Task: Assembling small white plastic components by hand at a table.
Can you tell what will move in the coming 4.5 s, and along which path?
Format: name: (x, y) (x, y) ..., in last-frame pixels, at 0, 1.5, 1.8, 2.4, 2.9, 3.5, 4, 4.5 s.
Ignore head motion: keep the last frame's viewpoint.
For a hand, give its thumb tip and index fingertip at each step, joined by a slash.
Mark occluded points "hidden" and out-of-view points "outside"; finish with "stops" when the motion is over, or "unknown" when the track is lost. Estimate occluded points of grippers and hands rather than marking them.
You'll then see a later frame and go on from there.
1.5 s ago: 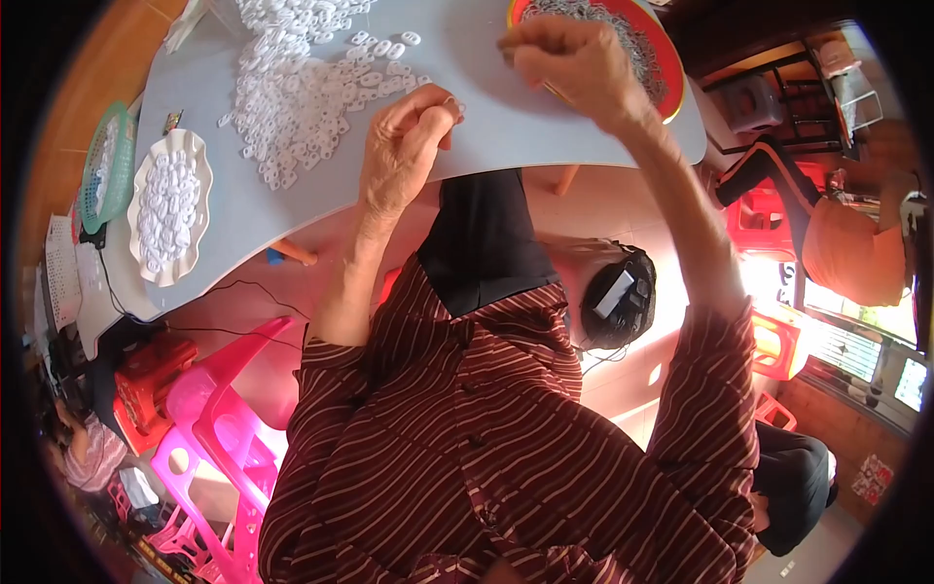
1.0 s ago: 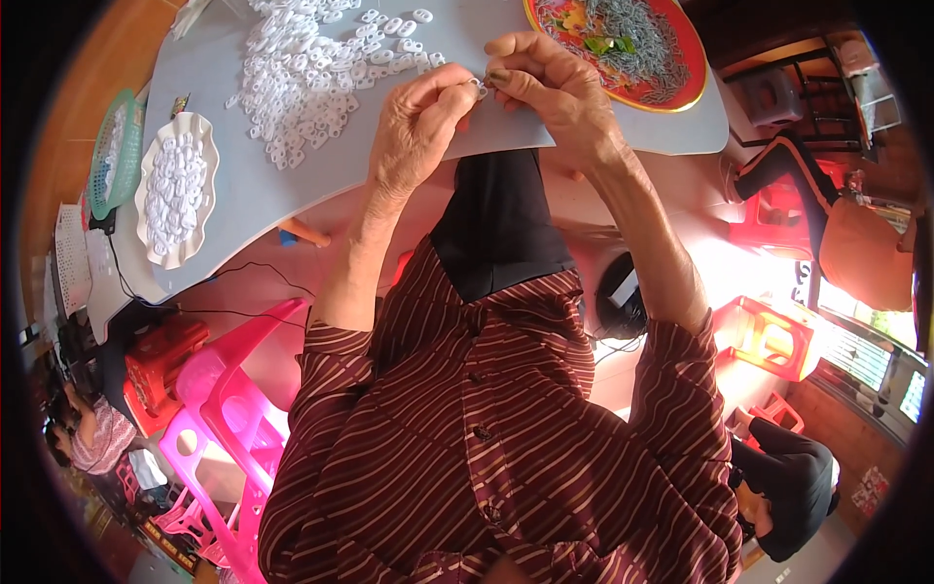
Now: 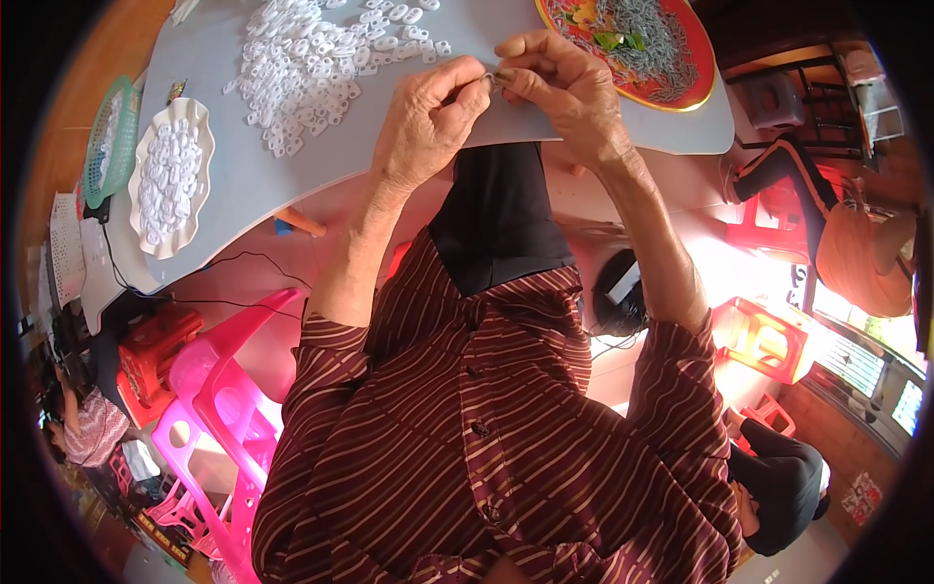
flat white plastic piece: (490, 82) (512, 61) (506, 68) (516, 57) (497, 67) (503, 68) (504, 67) (509, 77)
oval white plastic shell: hidden hidden (428, 1) (489, 30) (503, 45) (508, 51) (506, 53) (511, 71)
left hand: (488, 83)/(468, 93) (441, 7)/outside outside (477, 28)/(483, 34) (488, 37)/(496, 32) (497, 49)/(492, 58) (494, 43)/(484, 58) (498, 57)/(486, 69)
right hand: (509, 69)/(506, 51) (519, 51)/(511, 61) (511, 65)/(504, 71) (518, 66)/(513, 51) (512, 69)/(520, 35) (517, 70)/(516, 44) (504, 75)/(507, 46) (501, 88)/(513, 68)

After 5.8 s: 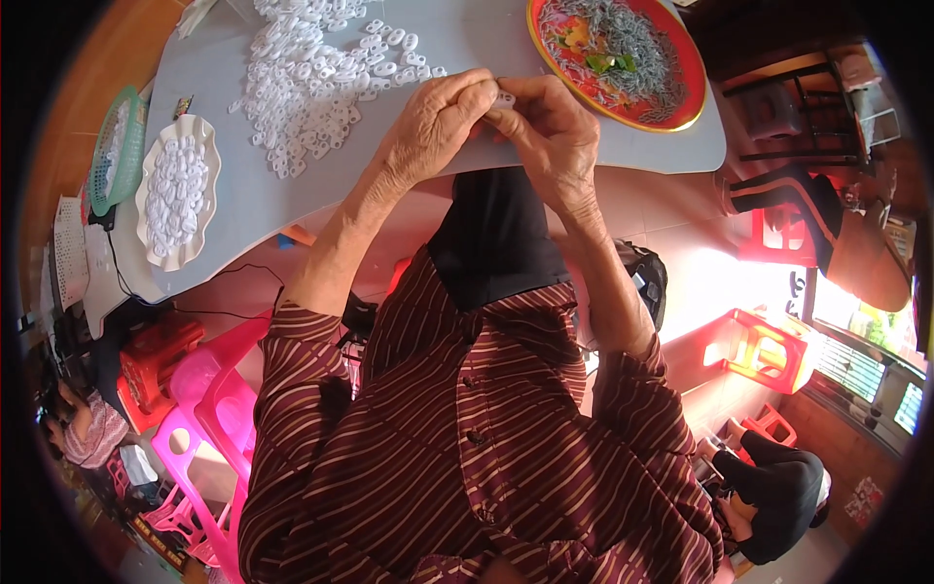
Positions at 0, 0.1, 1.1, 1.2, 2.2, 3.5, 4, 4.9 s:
left hand: (491, 87)/(485, 99) (485, 84)/(478, 91) (443, 96)/(454, 129) (442, 95)/(453, 128) (433, 86)/(441, 88) (458, 106)/(453, 106) stops
right hand: (488, 109)/(501, 93) (490, 109)/(496, 94) (391, 25)/(390, 20) (393, 27)/(392, 22) (460, 79)/(447, 71) (555, 14)/(561, 9) (482, 79)/(475, 79) (479, 83)/(474, 64)

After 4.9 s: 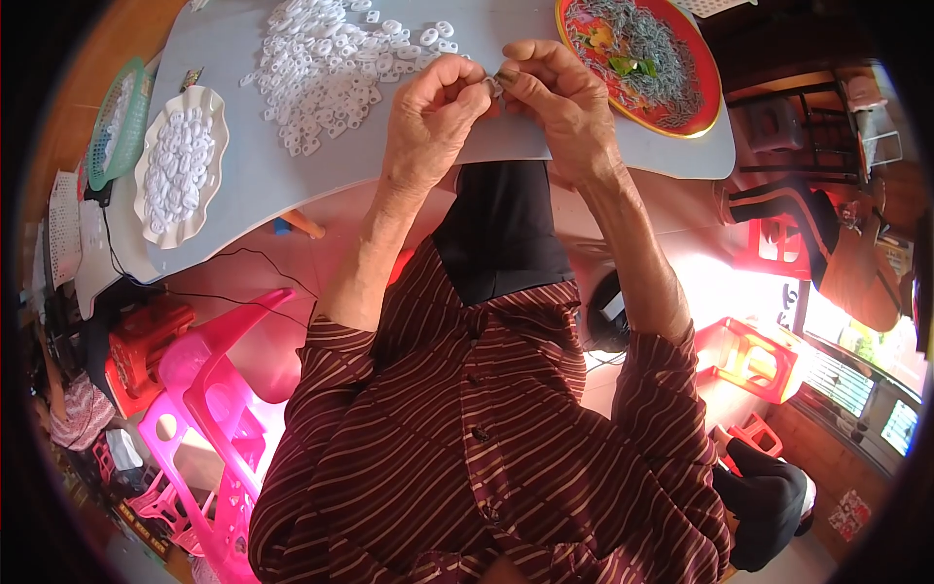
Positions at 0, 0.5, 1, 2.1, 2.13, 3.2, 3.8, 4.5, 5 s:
flat white plastic piece: (493, 88) (495, 89) (500, 88) (505, 81) (505, 80) (512, 74) (506, 75) (506, 82) (508, 83)
left hand: (485, 88)/(486, 91) (492, 89)/(485, 94) (490, 91)/(485, 97) (442, 22)/(448, 15) (443, 23)/(449, 15) (504, 42)/(503, 49) (508, 57)/(492, 66) stops
right hand: (512, 74)/(508, 54) (507, 78)/(502, 80) (512, 73)/(506, 83) (518, 71)/(512, 77) (517, 71)/(510, 77) (522, 72)/(525, 47) stops

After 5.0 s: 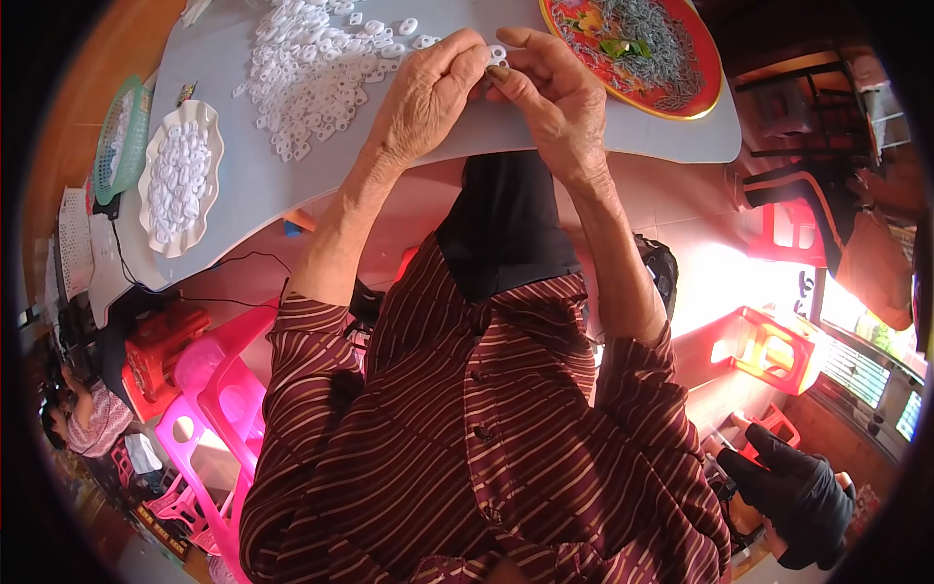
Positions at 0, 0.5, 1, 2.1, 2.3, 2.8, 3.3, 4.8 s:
left hand: (485, 48)/(479, 57) (483, 50)/(477, 61) (484, 62)/(471, 75) (490, 62)/(485, 78) (468, 71)/(470, 89) (395, 69)/(425, 90) (390, 55)/(424, 73) (437, 86)/(440, 98)
right hand: (500, 72)/(503, 36) (489, 84)/(492, 49) (494, 87)/(500, 68) (506, 67)/(496, 63) outside (452, 18)/(444, 9) (458, 41)/(455, 31) (584, 13)/(580, 11)

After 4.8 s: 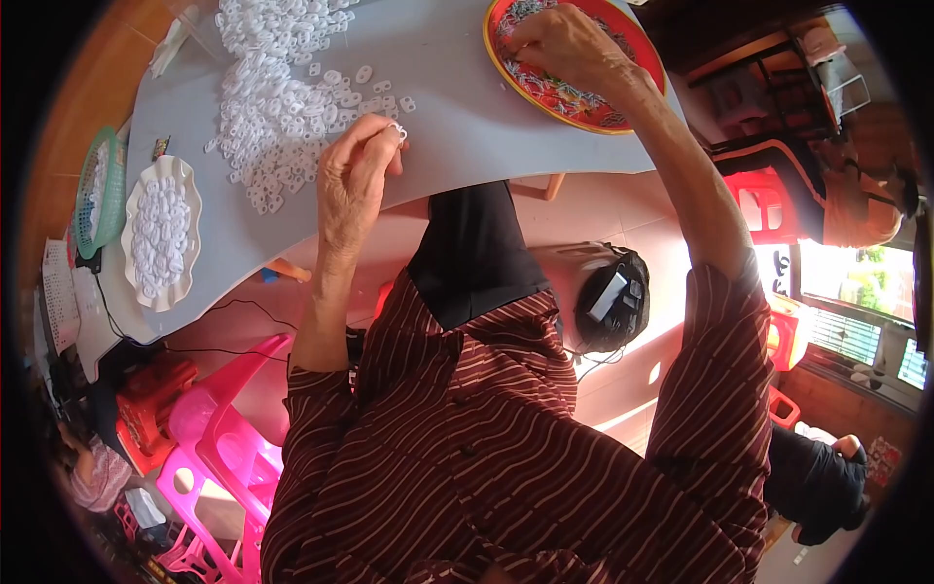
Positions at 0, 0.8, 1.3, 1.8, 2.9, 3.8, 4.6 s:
flat white plastic piece: (400, 131) (403, 133) (406, 135) (407, 137) (420, 133) (408, 130) (417, 132)
left hand: (393, 131)/(397, 143) (395, 134)/(395, 140) (398, 135)/(400, 140) (398, 135)/(399, 141) (404, 135)/(405, 142) (401, 130)/(403, 137) (415, 137)/(410, 149)
right hand: (526, 41)/(522, 39) (535, 48)/(530, 36) (529, 37)/(516, 29) (525, 35)/(528, 34) (525, 33)/(530, 27) (430, 117)/(419, 97) (429, 120)/(422, 118)

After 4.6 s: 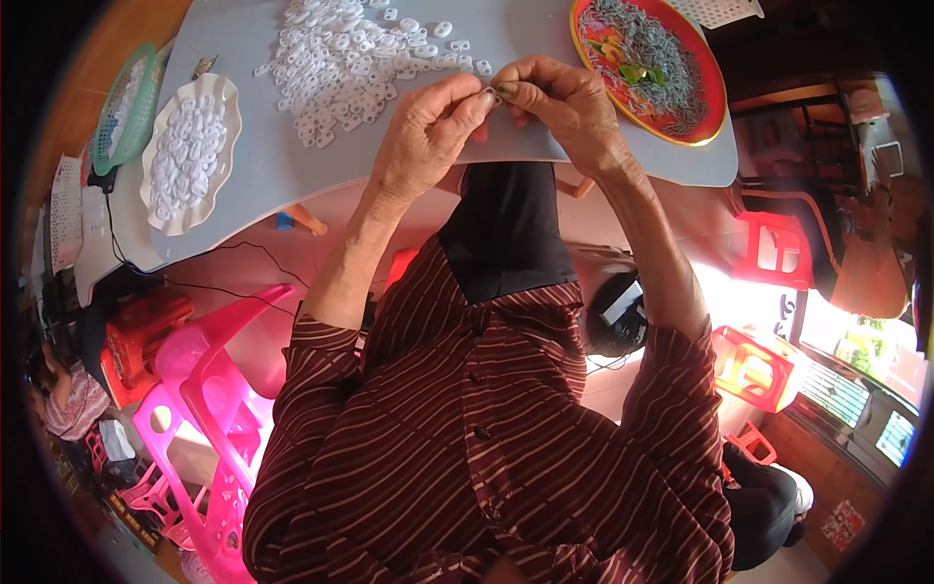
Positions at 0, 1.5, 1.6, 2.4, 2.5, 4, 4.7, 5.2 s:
flat white plastic piece: (492, 96) (514, 78) (509, 81) (506, 82) (507, 82) (505, 83) (506, 88) (507, 91)
oval white plastic shell: hidden (503, 46) (502, 54) (520, 50) (518, 52) (512, 68) (511, 76) (508, 83)
left hand: (491, 100)/(480, 112) (494, 42)/(506, 43) (489, 47)/(503, 53) (500, 49)/(513, 49) (500, 51)/(513, 50) (509, 67)/(494, 84) (502, 66)/(493, 81) (497, 68)/(490, 85)
right hand: (508, 87)/(498, 84) (524, 80)/(509, 77) (524, 78)/(510, 76) (522, 80)/(512, 82) (525, 78)/(514, 80) (518, 83)/(519, 60) (510, 91)/(512, 65) (496, 98)/(509, 80)

